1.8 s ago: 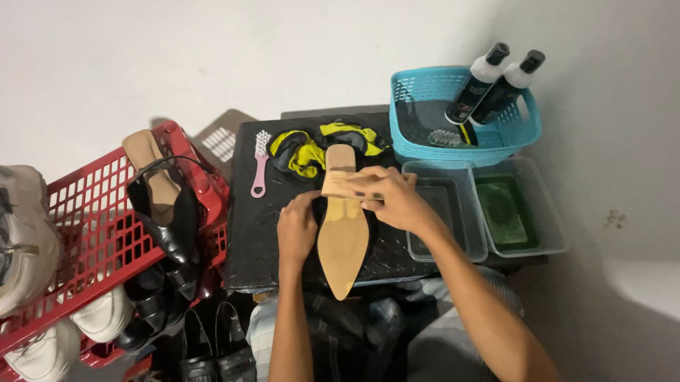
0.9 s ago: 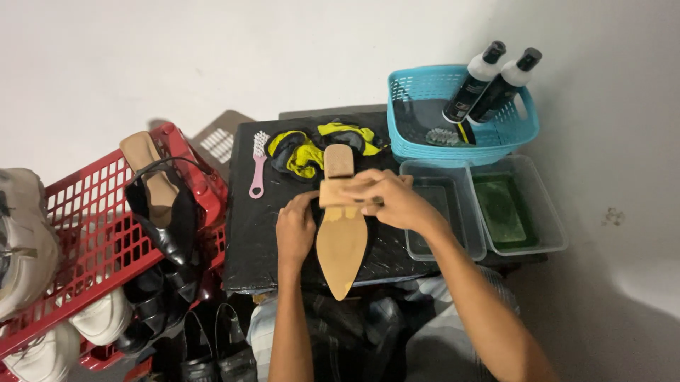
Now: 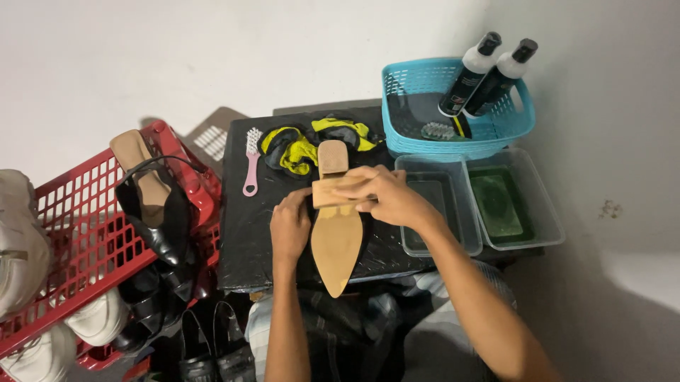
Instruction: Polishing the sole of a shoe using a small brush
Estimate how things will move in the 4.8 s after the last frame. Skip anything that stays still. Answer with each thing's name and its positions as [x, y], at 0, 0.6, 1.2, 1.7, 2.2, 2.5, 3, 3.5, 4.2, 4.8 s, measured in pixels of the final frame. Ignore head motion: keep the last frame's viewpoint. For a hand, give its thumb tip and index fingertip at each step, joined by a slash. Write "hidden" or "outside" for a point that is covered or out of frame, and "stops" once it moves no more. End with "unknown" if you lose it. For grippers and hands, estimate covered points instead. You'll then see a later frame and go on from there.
right hand: [354, 209]/[336, 194] [355, 204]/[338, 187] [362, 199]/[344, 183] [364, 200]/[343, 179] [351, 204]/[336, 181] [360, 208]/[352, 195] [356, 202]/[348, 199] [367, 210]/[345, 196] [374, 205]/[345, 190] [359, 208]/[346, 190]

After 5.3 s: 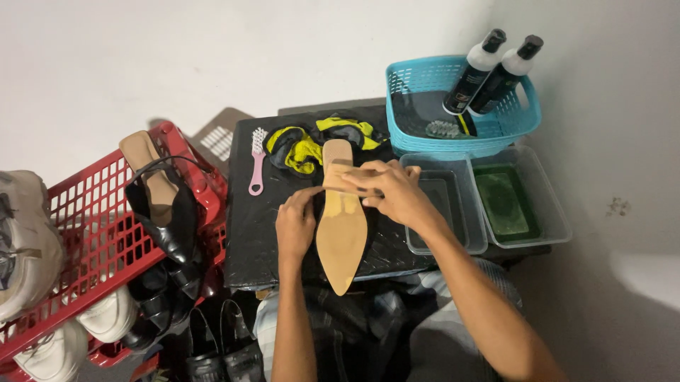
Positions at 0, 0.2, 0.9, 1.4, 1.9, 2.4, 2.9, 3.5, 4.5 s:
right hand: [366, 194]/[357, 159] [366, 201]/[347, 180] [363, 208]/[346, 182] [371, 195]/[354, 177] [374, 198]/[356, 175] [384, 195]/[356, 172] [388, 197]/[369, 181] [383, 202]/[352, 188] [379, 196]/[357, 182]

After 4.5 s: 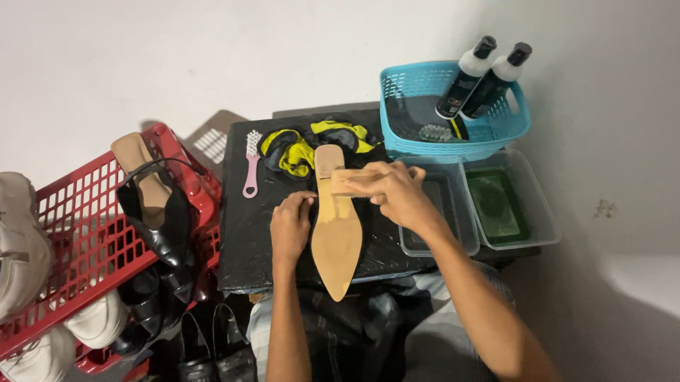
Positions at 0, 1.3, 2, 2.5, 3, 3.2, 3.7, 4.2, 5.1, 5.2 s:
right hand: [373, 199]/[352, 185] [359, 206]/[346, 186] [365, 211]/[346, 201] [368, 206]/[350, 194] [367, 210]/[347, 192] [367, 207]/[345, 185] [364, 209]/[339, 184] [365, 215]/[361, 202] [369, 215]/[364, 202] [368, 217]/[365, 209]

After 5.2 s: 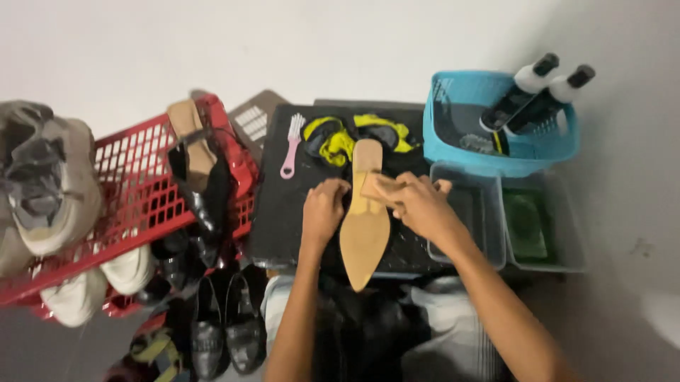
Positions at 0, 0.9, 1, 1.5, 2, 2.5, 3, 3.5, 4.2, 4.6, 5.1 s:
right hand: [398, 217]/[397, 209] [395, 214]/[382, 186] [396, 210]/[382, 183] [401, 206]/[395, 195] [397, 212]/[384, 201] [391, 207]/[378, 188] [395, 206]/[383, 193] stops

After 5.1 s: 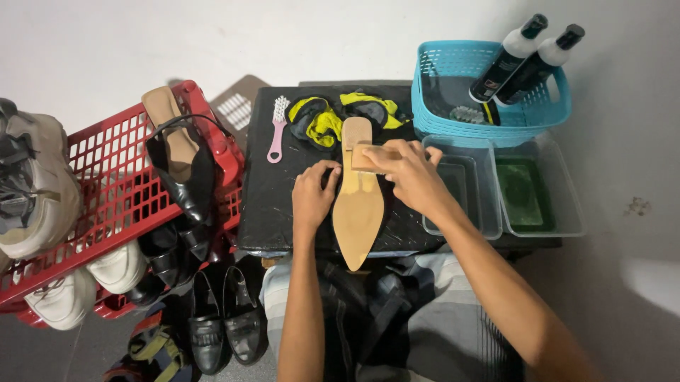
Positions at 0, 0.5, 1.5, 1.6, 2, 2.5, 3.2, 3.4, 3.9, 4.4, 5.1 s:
right hand: [387, 183]/[377, 167] [382, 182]/[371, 167] [382, 178]/[369, 155] [381, 181]/[367, 158] [384, 181]/[370, 155] [386, 178]/[375, 163] [399, 183]/[372, 171] [392, 177]/[380, 175] [391, 183]/[383, 180] [389, 184]/[365, 164] [374, 176]/[366, 165]

